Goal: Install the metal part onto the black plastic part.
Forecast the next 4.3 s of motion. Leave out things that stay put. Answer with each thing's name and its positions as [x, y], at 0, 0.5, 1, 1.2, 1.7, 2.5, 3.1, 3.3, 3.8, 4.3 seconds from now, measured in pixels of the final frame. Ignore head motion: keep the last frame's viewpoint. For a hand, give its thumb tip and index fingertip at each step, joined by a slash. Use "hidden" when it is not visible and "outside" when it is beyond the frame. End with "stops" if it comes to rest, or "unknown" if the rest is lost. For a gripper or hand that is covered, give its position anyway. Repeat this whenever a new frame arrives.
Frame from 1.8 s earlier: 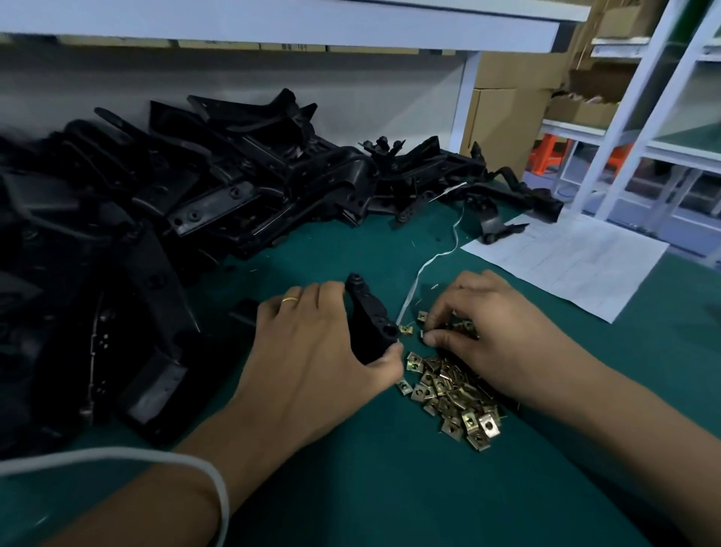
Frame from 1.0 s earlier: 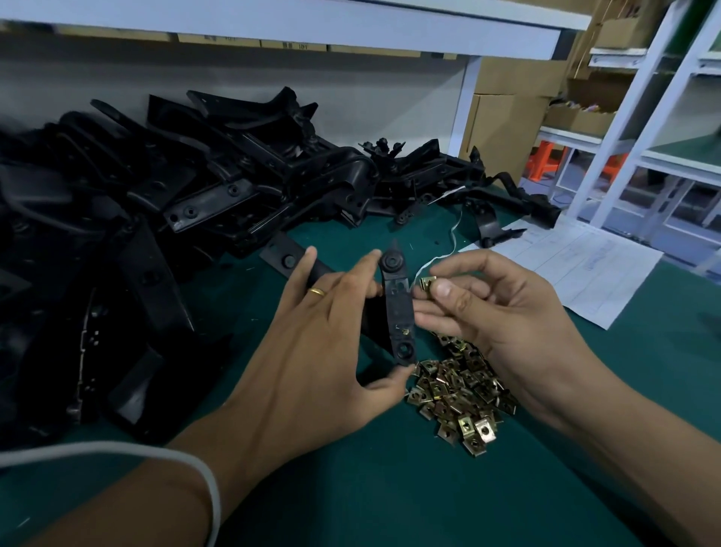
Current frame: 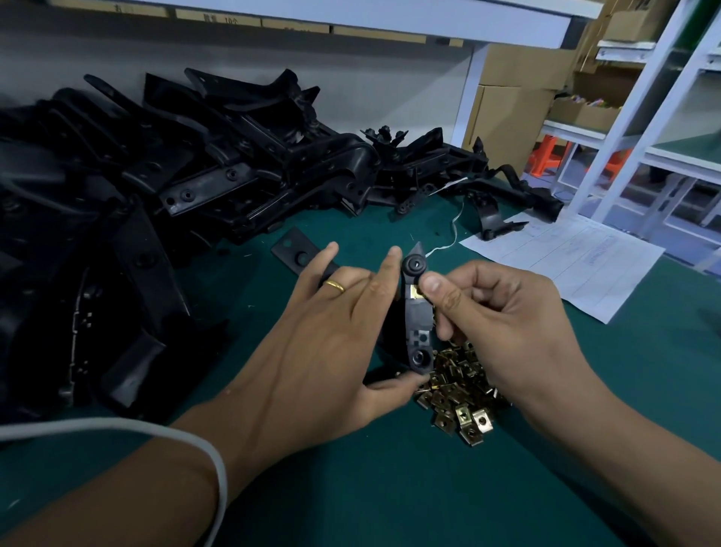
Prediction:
black plastic angled bracket: [400, 310] [367, 294] [364, 298] [372, 294] [386, 290] [374, 267] [378, 265] [378, 267] [392, 278] [406, 285]
brass metal clip nut: [416, 292] [371, 265] [376, 270] [387, 269] [400, 271] [389, 243] [390, 241] [391, 243] [408, 254] [428, 264]
brass metal clip nut: hidden [419, 311] [419, 311] [414, 313] [411, 303] [405, 285] [408, 286] [407, 287] [411, 300] [428, 316]
left hand: [419, 363]/[385, 251] [399, 330]/[345, 235] [387, 328]/[361, 258] [398, 335]/[368, 254] [392, 344]/[372, 257] [383, 318]/[355, 232] [385, 318]/[359, 225] [382, 319]/[360, 228] [385, 319]/[373, 234] [417, 342]/[399, 240]
right hand: [429, 279]/[437, 312] [436, 295]/[426, 288] [421, 301]/[421, 303] [418, 309]/[422, 302] [419, 313]/[415, 309] [418, 291]/[406, 283] [423, 290]/[409, 281] [421, 290]/[406, 283] [428, 307]/[417, 296] [446, 318]/[427, 312]

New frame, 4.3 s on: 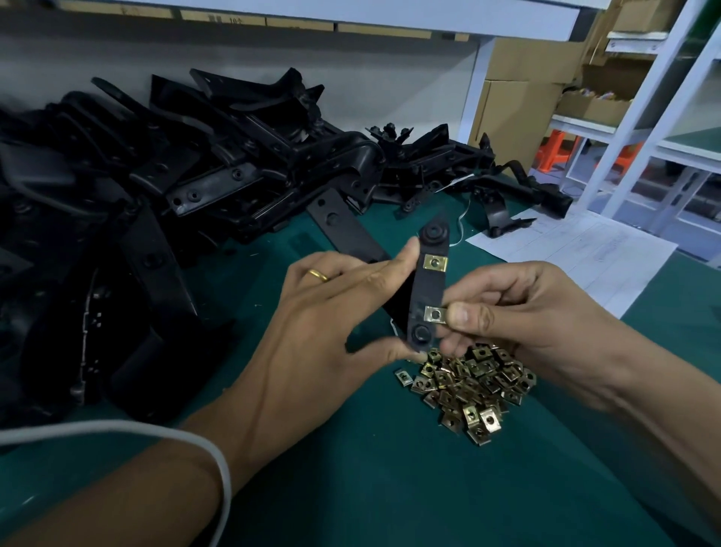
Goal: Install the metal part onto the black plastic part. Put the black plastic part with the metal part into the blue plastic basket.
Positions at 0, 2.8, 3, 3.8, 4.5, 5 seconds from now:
black plastic angled bracket: [155, 268] [144, 274] [242, 240] [388, 261] [369, 254] [354, 293]
right hand: [453, 317]/[434, 311] [159, 316]/[180, 267] [258, 223]/[260, 215] [415, 247]/[418, 254] [422, 257]/[414, 239] [415, 324]/[409, 315]

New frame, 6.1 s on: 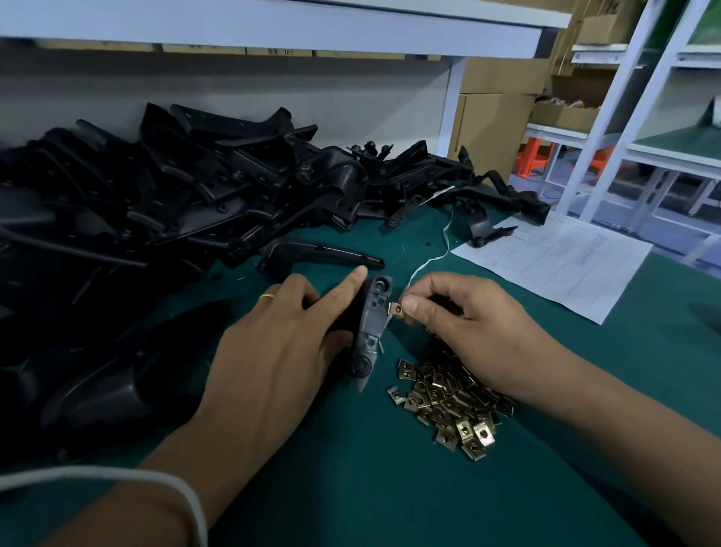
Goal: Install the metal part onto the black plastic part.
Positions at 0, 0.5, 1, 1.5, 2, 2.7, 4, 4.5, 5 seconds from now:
black plastic angled bracket: [367, 327] [371, 330] [363, 314] [362, 319] [364, 316] [360, 308] [356, 305] [356, 308] [360, 311]
brass metal clip nut: [395, 309] [386, 304] [377, 287] [374, 292] [375, 293] [369, 280] [365, 278] [366, 280] [374, 284]
brass metal clip nut: hidden hidden [433, 311] [430, 315] [415, 318] [386, 324] [375, 324] [374, 329] [373, 334]
left hand: [339, 331]/[352, 263] [342, 337]/[360, 270] [349, 328]/[360, 256] [346, 329]/[354, 262] [345, 330]/[355, 263] [342, 321]/[345, 248] [340, 319]/[344, 248] [338, 322]/[347, 252] [341, 332]/[359, 267]
right hand: [405, 300]/[406, 319] [397, 296]/[404, 329] [444, 262]/[433, 299] [435, 309]/[423, 298] [437, 289]/[441, 281] [397, 330]/[392, 316] [382, 339]/[392, 320] [386, 332]/[388, 317] [383, 340]/[387, 320]

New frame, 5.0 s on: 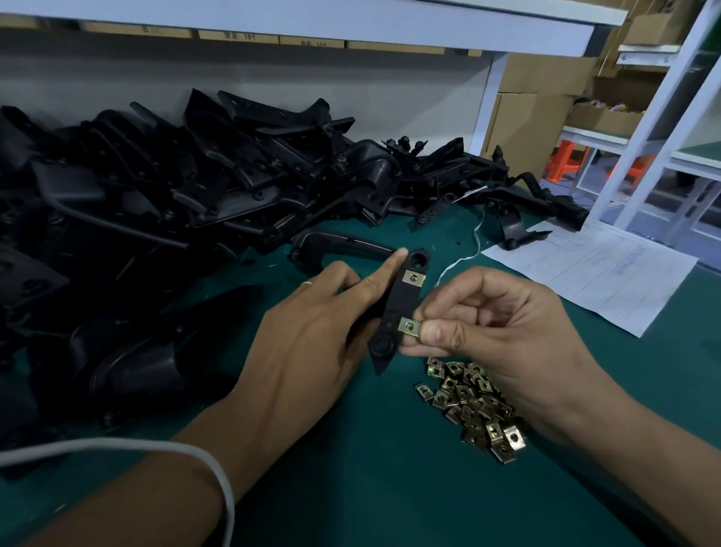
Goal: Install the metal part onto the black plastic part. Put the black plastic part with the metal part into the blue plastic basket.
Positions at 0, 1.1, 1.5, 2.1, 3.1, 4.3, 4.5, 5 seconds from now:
black plastic angled bracket: [331, 242] [331, 242] [331, 242] [331, 242] [373, 251] [378, 260] [390, 260] [390, 267]
brass metal clip nut: hidden hidden hidden hidden [459, 318] [476, 270] [469, 276] [465, 277]

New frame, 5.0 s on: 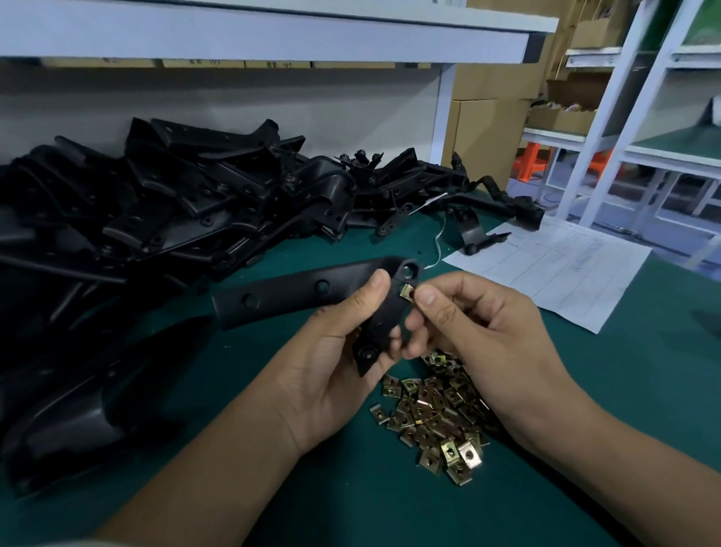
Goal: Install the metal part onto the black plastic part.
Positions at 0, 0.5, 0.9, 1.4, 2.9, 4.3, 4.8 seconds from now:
black plastic angled bracket: [336, 286] [340, 286] [347, 290] [312, 283] [347, 271] [368, 257] hidden
brass metal clip nut: [408, 292] [413, 292] [414, 295] [364, 246] [405, 240] [451, 252] hidden
left hand: [393, 278]/[411, 312] [398, 275]/[418, 315] [404, 280]/[433, 315] [365, 270]/[365, 277] [387, 289]/[405, 285] [391, 299]/[391, 296] unknown
right hand: [423, 294]/[410, 310] [428, 293]/[417, 313] [431, 291]/[424, 317] [414, 343]/[412, 335] [439, 302]/[413, 302] [427, 288]/[431, 313] unknown

